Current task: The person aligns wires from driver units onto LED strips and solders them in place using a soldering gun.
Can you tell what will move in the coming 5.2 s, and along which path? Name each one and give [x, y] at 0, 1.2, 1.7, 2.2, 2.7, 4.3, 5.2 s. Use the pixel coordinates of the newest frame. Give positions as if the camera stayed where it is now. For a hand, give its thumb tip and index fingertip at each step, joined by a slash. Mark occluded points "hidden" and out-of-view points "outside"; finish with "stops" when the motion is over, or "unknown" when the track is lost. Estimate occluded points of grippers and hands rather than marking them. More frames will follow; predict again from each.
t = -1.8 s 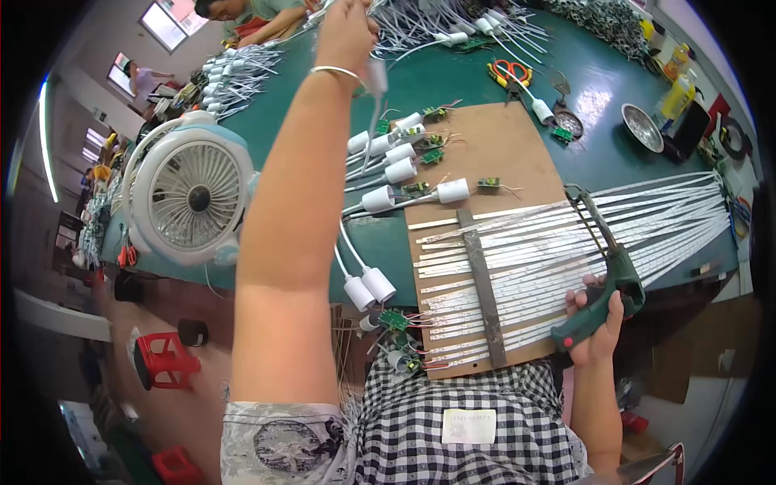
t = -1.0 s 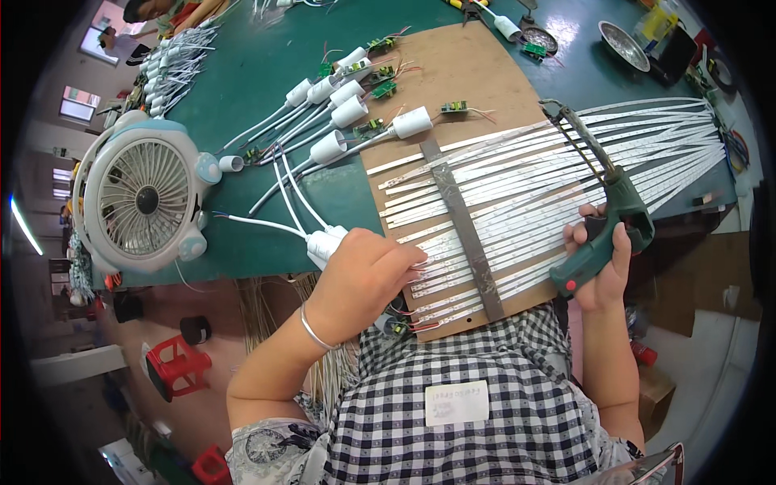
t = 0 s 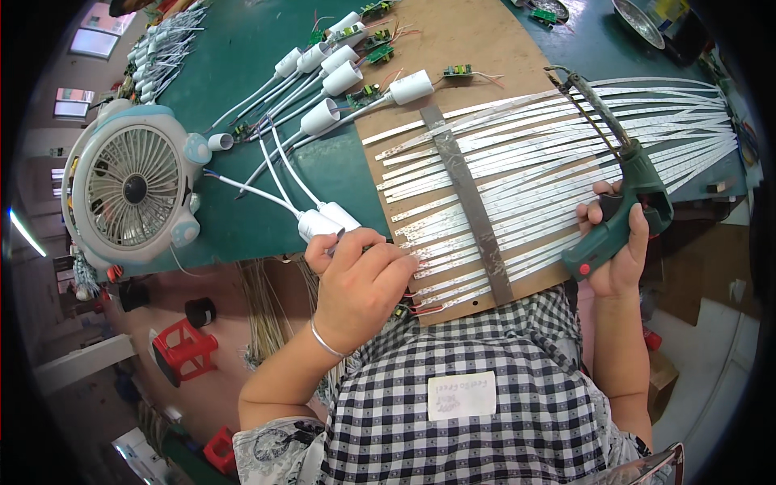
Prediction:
green soldering gun: [641, 182] [652, 184] [672, 236] [584, 322] [570, 321] [570, 324] [596, 312]
right hand: [639, 206]/[615, 181] [651, 207]/[628, 181] [662, 271]/[632, 220] [549, 342]/[562, 304] [542, 341]/[536, 315] [541, 343]/[538, 316] [571, 330]/[565, 287]

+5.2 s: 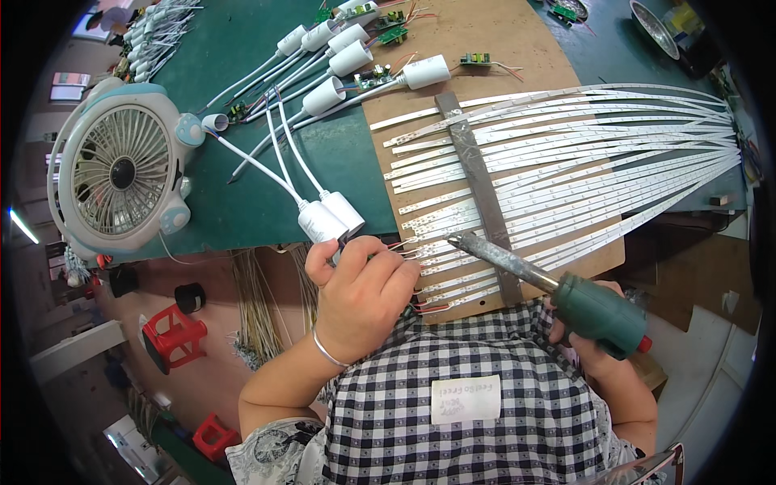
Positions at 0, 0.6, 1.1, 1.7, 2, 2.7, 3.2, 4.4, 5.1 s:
green soldering gun: [597, 313] [531, 212] [524, 218] [522, 215] [566, 216] [577, 326] [569, 326] [646, 277] [650, 283]
white socket with cable and driver board: [320, 224] [324, 221] [317, 222] [322, 210] [325, 205] [328, 204] hidden hidden hidden
left hand: [400, 275]/[412, 268] [408, 272]/[413, 265] stops
right hand: [571, 331]/[565, 288] [498, 268]/[489, 199] [492, 276]/[486, 205] [485, 272]/[479, 210] [538, 271]/[509, 207] [542, 333]/[546, 314] [539, 331]/[542, 320] [621, 296]/[615, 252] [626, 300]/[612, 262]

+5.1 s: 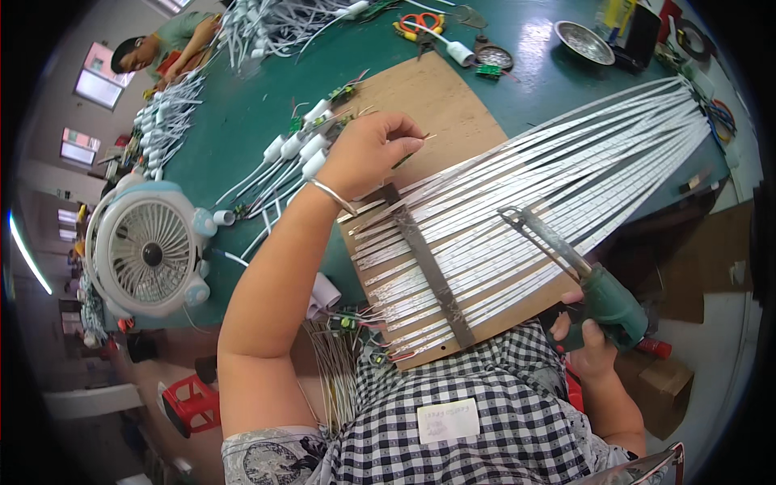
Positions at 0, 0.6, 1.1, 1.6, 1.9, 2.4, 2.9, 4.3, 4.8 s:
green soldering gun: [611, 301] [598, 301] [570, 344] [554, 361] [539, 357] [539, 355] [550, 351] [468, 277] [557, 295]
white socket with cable and driver board: hidden hidden [305, 295] [309, 290] [309, 286] [310, 284] [309, 284] [305, 284] [325, 283]
left hand: [412, 147]/[414, 143] [324, 331]/[333, 322] [382, 340]/[382, 338] [384, 337]/[380, 336] [382, 334]/[378, 335] [382, 333]/[379, 333] [381, 333]/[378, 333] [381, 332]/[379, 330] [397, 327]/[392, 328]
right hand: [584, 323]/[570, 291] [575, 325]/[555, 293] [540, 364]/[533, 346] [517, 376]/[521, 354] [510, 370]/[510, 353] [513, 376]/[506, 356] [522, 377]/[519, 349] [444, 326]/[436, 258] [527, 336]/[512, 283]

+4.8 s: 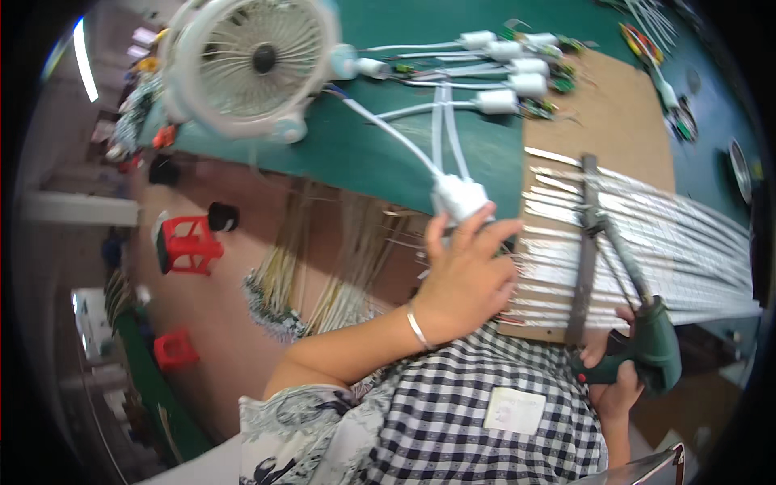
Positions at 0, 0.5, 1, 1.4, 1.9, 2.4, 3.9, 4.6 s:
green soldering gun: [655, 342] [602, 396] [594, 385] [594, 386] [631, 375] [617, 284] stops
white socket with cable and driver board: [458, 198] [437, 195] stops
left hand: [502, 285]/[500, 284] [490, 284]/[488, 285] [489, 284]/[486, 284] [488, 284]/[486, 286] [491, 283]/[488, 283] [487, 283]/[486, 283] [484, 282]/[491, 280] [478, 267]/[498, 265]
right hand: [626, 362]/[618, 308] [568, 402]/[576, 379] [566, 392]/[574, 370] [564, 393]/[574, 370] [595, 381]/[605, 352] [583, 321]/[588, 253] [578, 320]/[583, 256] [575, 318]/[583, 255]

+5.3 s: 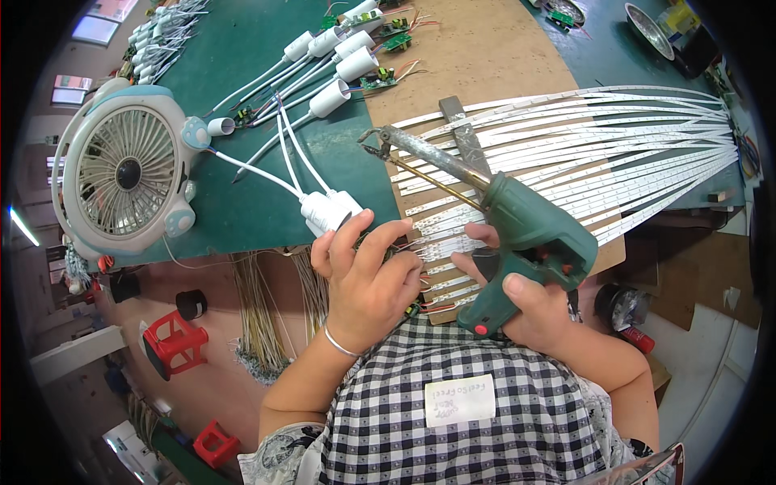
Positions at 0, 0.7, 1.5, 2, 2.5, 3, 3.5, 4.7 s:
green soldering gun: [537, 226] [581, 333] [569, 330] [578, 329] [624, 284] [621, 285] [618, 286] [609, 318]
right hand: [504, 281]/[490, 210] [541, 348]/[543, 318] [538, 348]/[534, 314] [544, 348]/[545, 311] [600, 313]/[574, 271] unknown

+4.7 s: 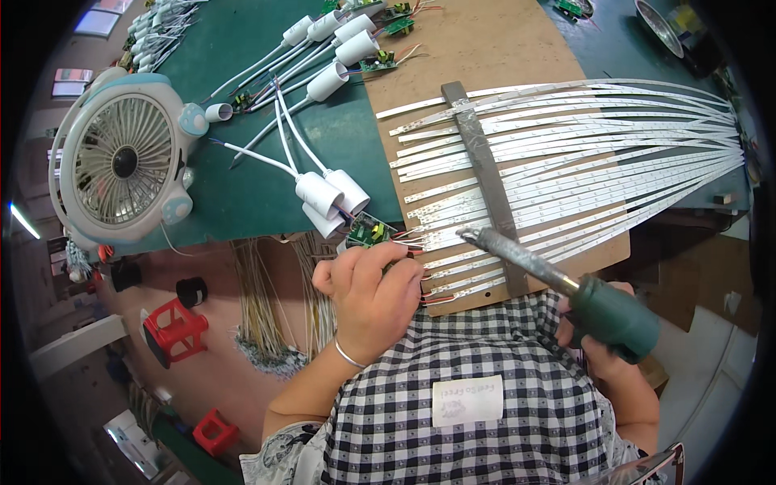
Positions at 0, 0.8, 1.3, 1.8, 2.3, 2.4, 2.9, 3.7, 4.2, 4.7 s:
green soldering gun: [612, 316] [546, 207] [542, 207] [535, 209] [533, 211] [532, 211] [532, 209] [530, 208] [559, 214] [584, 328]
left hand: [408, 274]/[414, 271] [406, 269]/[410, 266] [405, 278]/[415, 268] [404, 278]/[415, 273] [396, 265]/[402, 263] [396, 262]/[400, 263] [404, 272]/[410, 272] [403, 263]/[407, 261] stops
right hand: [583, 327]/[575, 309] [528, 262]/[500, 192] [507, 259]/[493, 184] [496, 264]/[488, 188] [492, 266]/[485, 191] [491, 266]/[485, 191] [491, 263]/[486, 189] [490, 262]/[486, 190] [536, 262]/[514, 192] [550, 345]/[549, 321]

